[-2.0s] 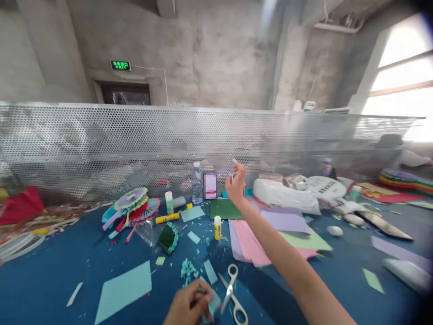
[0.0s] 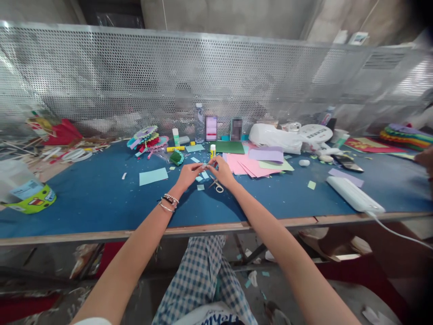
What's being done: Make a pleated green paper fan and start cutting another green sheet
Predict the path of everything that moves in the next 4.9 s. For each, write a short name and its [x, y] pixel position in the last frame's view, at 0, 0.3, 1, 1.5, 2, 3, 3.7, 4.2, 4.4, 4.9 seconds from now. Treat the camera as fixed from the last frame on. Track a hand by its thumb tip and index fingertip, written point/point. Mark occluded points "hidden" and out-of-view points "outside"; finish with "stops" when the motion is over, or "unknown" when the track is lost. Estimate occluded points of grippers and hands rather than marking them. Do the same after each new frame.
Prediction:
left hand: [206, 166]/[206, 166] [205, 166]/[205, 166] [200, 162]/[201, 166] [204, 166]/[204, 169] [205, 169]/[205, 170] [204, 168]/[205, 172] [203, 165]/[202, 171] [204, 165]/[201, 175] stops
right hand: [208, 166]/[209, 165] [206, 166]/[207, 170] [204, 171]/[205, 165] [205, 169]/[206, 166] [205, 170]/[209, 172] [205, 173]/[208, 174] [205, 169]/[206, 172] [205, 170]/[207, 173] [205, 170]/[207, 174] [205, 171]/[207, 177]

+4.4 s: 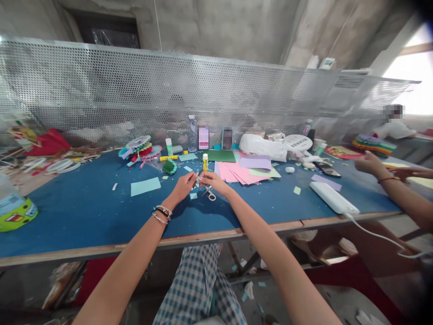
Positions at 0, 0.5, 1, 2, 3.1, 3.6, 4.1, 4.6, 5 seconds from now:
left hand: [198, 174]/[195, 184] [198, 175]/[194, 184] [197, 171]/[195, 180] [198, 174]/[196, 183] [197, 174]/[198, 175] [198, 176]/[199, 175] [197, 178]/[200, 177] stops
right hand: [198, 179]/[200, 182] [198, 180]/[200, 186] [198, 176]/[199, 181] [198, 180]/[198, 179] [200, 175]/[198, 176] [200, 176]/[199, 175] [199, 175]/[199, 173] [200, 176]/[201, 177] [199, 175]/[200, 177]

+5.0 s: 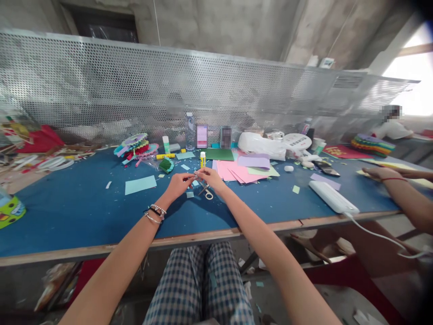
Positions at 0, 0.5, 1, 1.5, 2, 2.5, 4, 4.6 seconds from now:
white-handled scissors: [206, 190] [207, 189] [205, 188] [205, 183] [197, 175] stops
small light blue paper piece: [195, 175] [188, 174] [185, 169] [184, 168] [184, 167] [184, 167] [190, 171] [189, 173]
left hand: [197, 178]/[198, 178] [188, 173]/[189, 177] [185, 169]/[187, 169] [186, 168]/[185, 168] [185, 167]/[185, 166] [185, 167]/[185, 166] [190, 169]/[195, 175] [191, 171]/[190, 178]
right hand: [195, 173]/[197, 175] [209, 189]/[206, 180] [213, 187]/[206, 184] [215, 183]/[208, 180] [203, 182]/[201, 178] [201, 182]/[198, 181] [189, 188]/[193, 190] [194, 185]/[195, 187]

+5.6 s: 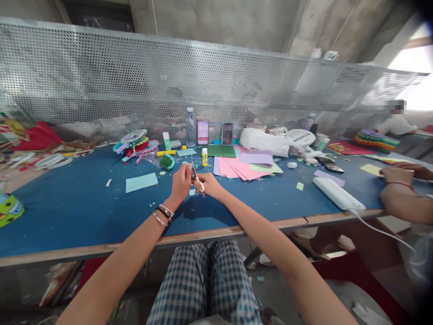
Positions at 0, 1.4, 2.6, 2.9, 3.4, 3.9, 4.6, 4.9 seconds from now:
right hand: [195, 184]/[196, 188] [193, 182]/[199, 189] [193, 179]/[199, 185] [194, 183]/[201, 188] [195, 185]/[203, 190] stops

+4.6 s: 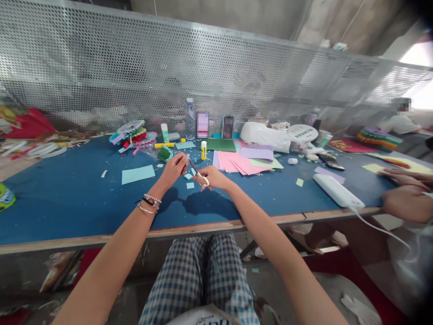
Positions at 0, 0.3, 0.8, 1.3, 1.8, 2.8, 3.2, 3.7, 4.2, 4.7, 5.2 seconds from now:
white-handled scissors: [198, 173] [198, 174] [199, 173] [199, 170] [195, 172] [193, 172] [192, 172] [204, 162] [208, 175] [197, 176] [197, 176]
small light blue paper piece: [187, 157] [188, 158] [188, 157] [185, 157] [185, 157] [187, 158] [186, 158] [183, 156] [183, 157] [189, 160] [195, 164]
left hand: [190, 156]/[185, 166] [190, 157]/[185, 167] [189, 157]/[184, 167] [187, 155]/[183, 166] [185, 154]/[185, 164] [187, 155]/[187, 165] [186, 154]/[186, 165] [183, 152]/[183, 164] [184, 153]/[185, 163] [191, 159]/[191, 166] [195, 164]/[196, 167]
right hand: [192, 181]/[201, 185] [192, 181]/[202, 185] [196, 179]/[205, 183] [195, 177]/[204, 182] [188, 177]/[196, 183] [189, 178]/[193, 184] [191, 179]/[193, 185] [198, 163]/[200, 161] [210, 176]/[206, 162] [200, 165]/[199, 171] [197, 165]/[198, 172]

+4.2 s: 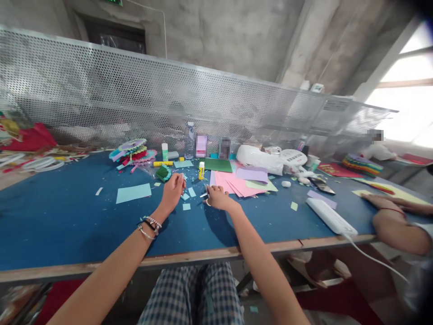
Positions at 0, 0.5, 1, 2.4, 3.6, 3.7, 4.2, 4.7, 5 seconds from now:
white-handled scissors: [206, 196] [196, 197] stops
small light blue paper piece: [183, 178] [189, 180] [194, 185] [193, 187] [193, 184] [193, 184] [194, 185] stops
left hand: [185, 174]/[185, 184] [191, 180]/[190, 187] [194, 185]/[195, 187] [193, 186]/[193, 190] [194, 182]/[193, 190] [194, 182]/[193, 190] [196, 182]/[194, 191] stops
right hand: [207, 197]/[205, 182] [199, 186]/[197, 192] [196, 186]/[196, 193] [194, 188]/[196, 199] [195, 186]/[196, 196] [196, 185]/[197, 196] [198, 185]/[199, 196] [198, 187]/[202, 196] [200, 186]/[203, 195]

